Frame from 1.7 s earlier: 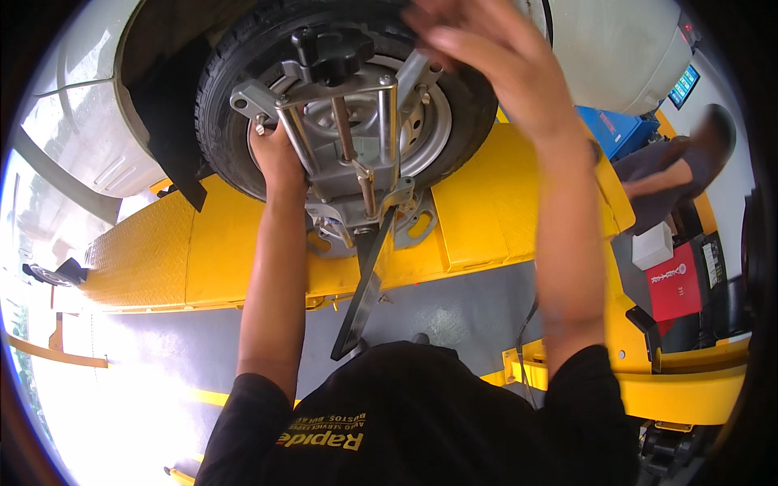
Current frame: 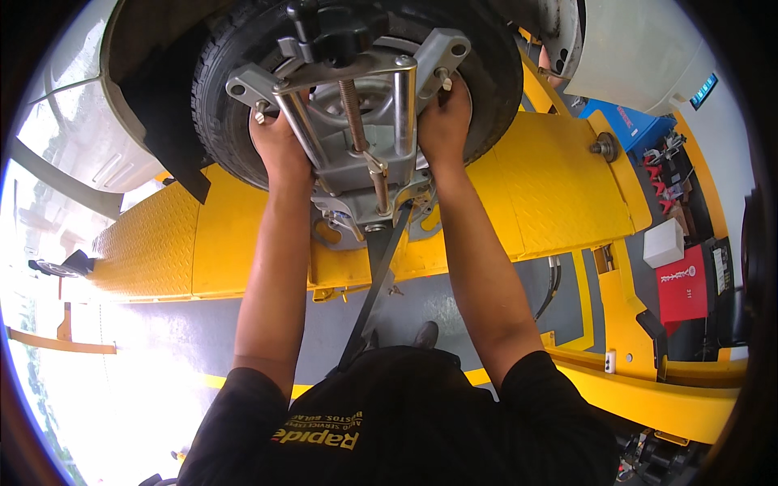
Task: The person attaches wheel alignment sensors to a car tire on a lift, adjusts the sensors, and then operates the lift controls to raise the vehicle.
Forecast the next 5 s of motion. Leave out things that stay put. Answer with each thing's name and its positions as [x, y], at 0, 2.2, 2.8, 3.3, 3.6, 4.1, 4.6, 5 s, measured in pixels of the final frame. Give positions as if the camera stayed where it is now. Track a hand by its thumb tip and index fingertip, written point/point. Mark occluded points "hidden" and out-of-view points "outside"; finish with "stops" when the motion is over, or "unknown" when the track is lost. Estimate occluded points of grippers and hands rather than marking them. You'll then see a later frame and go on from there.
silver wheel alignment clamp with black target: [361, 146] [361, 160] [358, 172] [384, 184] [391, 225] [449, 484] outside hidden
left hand: [298, 90]/[296, 88] [318, 100]/[317, 92] [305, 88]/[309, 91] [314, 183]/[312, 179] [345, 231]/[345, 224] [378, 430]/[455, 380] outside unknown
right hand: [432, 85]/[435, 74] [384, 115]/[412, 91] [374, 138]/[404, 115] [440, 116]/[458, 114] [465, 171]/[489, 171] outside unknown

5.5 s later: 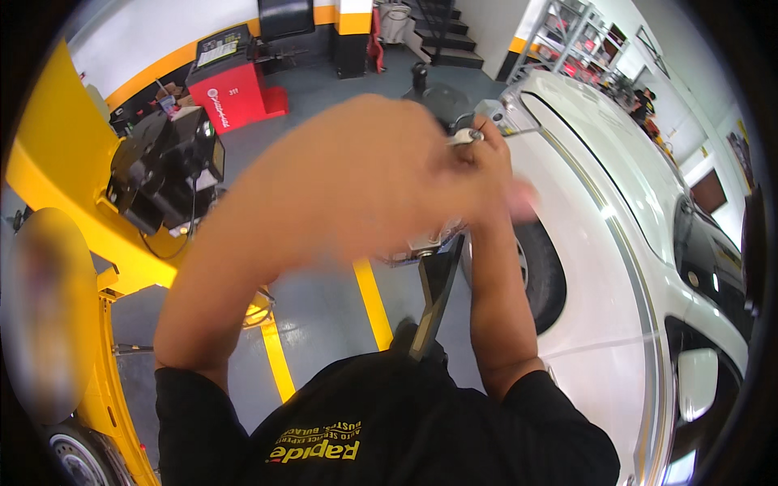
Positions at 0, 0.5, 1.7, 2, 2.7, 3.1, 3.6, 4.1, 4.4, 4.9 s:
silver wheel alignment clamp with black target: [440, 231] [359, 66] [179, 64] [145, 89] [119, 154] [121, 169] stops
left hand: [472, 197]/[422, 156] [356, 37]/[334, 37] [172, 52]/[165, 58] [133, 72]/[130, 78] [112, 148]/[116, 152] [109, 184]/[114, 191] stops
right hand: [465, 144]/[458, 132] [358, 41]/[357, 37] [176, 55]/[170, 57] [146, 78]/[137, 82] [125, 150]/[121, 156] [121, 166]/[119, 169] stops

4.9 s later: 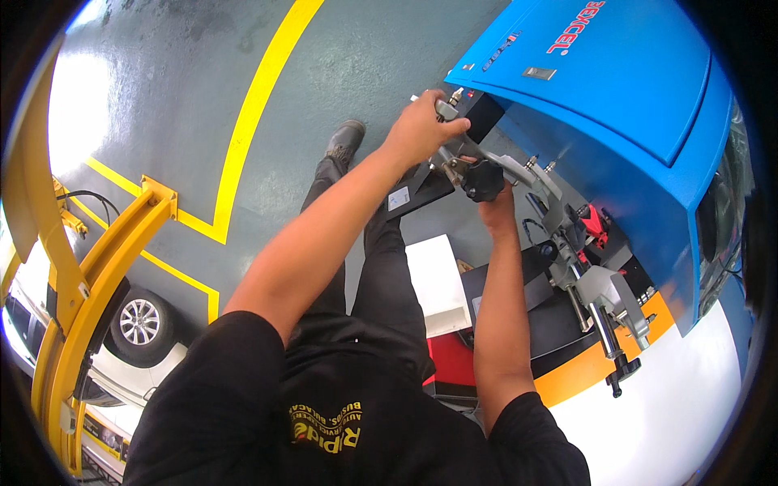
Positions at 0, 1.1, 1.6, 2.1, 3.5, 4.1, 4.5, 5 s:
silver wheel alignment clamp with black target: [466, 164] [484, 173] [469, 158] [474, 160] [466, 124] stops
left hand: [466, 125]/[444, 102] [505, 161]/[483, 139] [488, 124]/[469, 88] [492, 113]/[476, 81] [325, 176]/[318, 162] [268, 316]/[274, 311] [261, 367]/[266, 364] [212, 375]/[214, 369]
right hand: [471, 181]/[465, 165] [486, 168]/[486, 157] [481, 179]/[489, 167] [489, 179]/[501, 166] [477, 233]/[493, 215] [363, 248]/[368, 231] [252, 273]/[254, 262] [129, 350]/[126, 344]

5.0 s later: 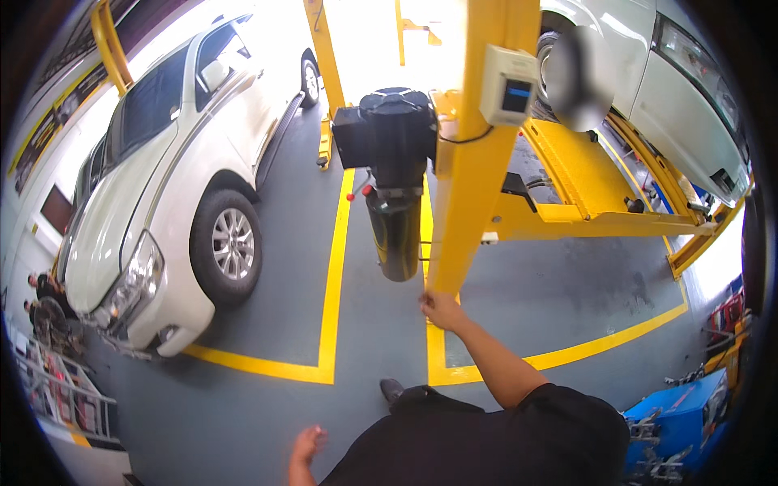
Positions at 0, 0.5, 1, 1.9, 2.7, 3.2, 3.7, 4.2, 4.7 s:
left hand: [319, 428]/[320, 427] [260, 374]/[262, 379] [270, 208]/[272, 211] [325, 170]/[324, 174] [335, 157]/[334, 162] [327, 164]/[326, 168] [328, 160]/[328, 165] [329, 158]/[328, 163] [326, 165]/[328, 170]
right hand: [423, 302]/[423, 296] [363, 133]/[366, 116] [378, 128]/[386, 121] [360, 168]/[393, 165] [355, 185]/[381, 181] [355, 183]/[382, 180] [356, 192]/[384, 185] [358, 192]/[384, 189] [361, 183]/[390, 179]

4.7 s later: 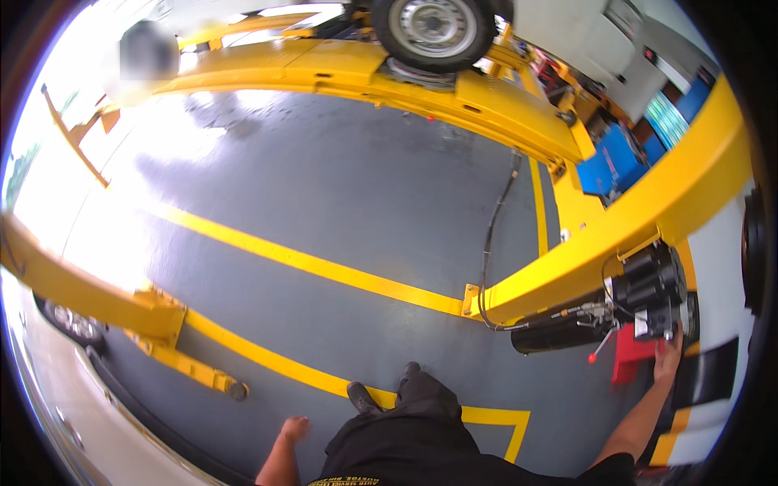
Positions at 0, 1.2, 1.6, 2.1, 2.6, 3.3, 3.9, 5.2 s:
round black lift pad with threaded metal stem: [566, 118] [566, 118] [566, 118] [566, 118] [566, 118] [566, 118] [566, 118] [577, 131]
yellow lever with red knob: [408, 111] [408, 111] [408, 111] [408, 111] [408, 111] [404, 114] [398, 129] hidden
left hand: [309, 421]/[313, 419] [365, 239]/[363, 244] [317, 186]/[318, 191] [258, 264]/[262, 267] [305, 191]/[306, 198] [337, 122]/[339, 126] [387, 128]/[386, 138] [351, 192]/[346, 205]
right hand: [666, 344]/[679, 321] [636, 252]/[640, 245] [475, 167]/[475, 163] [423, 127]/[428, 125] [396, 126]/[400, 126] [430, 127]/[431, 133] [430, 155]/[426, 161] [575, 123]/[584, 130]

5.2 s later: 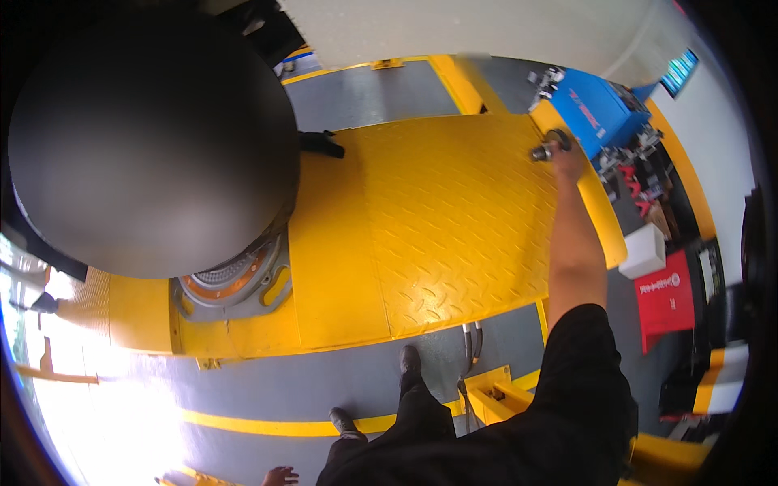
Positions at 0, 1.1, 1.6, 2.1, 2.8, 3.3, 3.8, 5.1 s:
round black lift pad with threaded metal stem: [552, 146] [159, 450] [96, 355] [79, 222] [99, 198] [100, 203] [99, 200] [95, 206]
left hand: [287, 469]/[291, 468] [150, 455]/[153, 442] [96, 365]/[84, 353] [82, 332]/[74, 326] [87, 333]/[81, 327] stops
right hand: [549, 139]/[565, 142] [146, 454]/[138, 439] [87, 370]/[90, 342] [69, 240]/[74, 217] [86, 212]/[95, 189] [93, 221]/[97, 198] [93, 218]/[97, 198] [87, 223]/[91, 199]

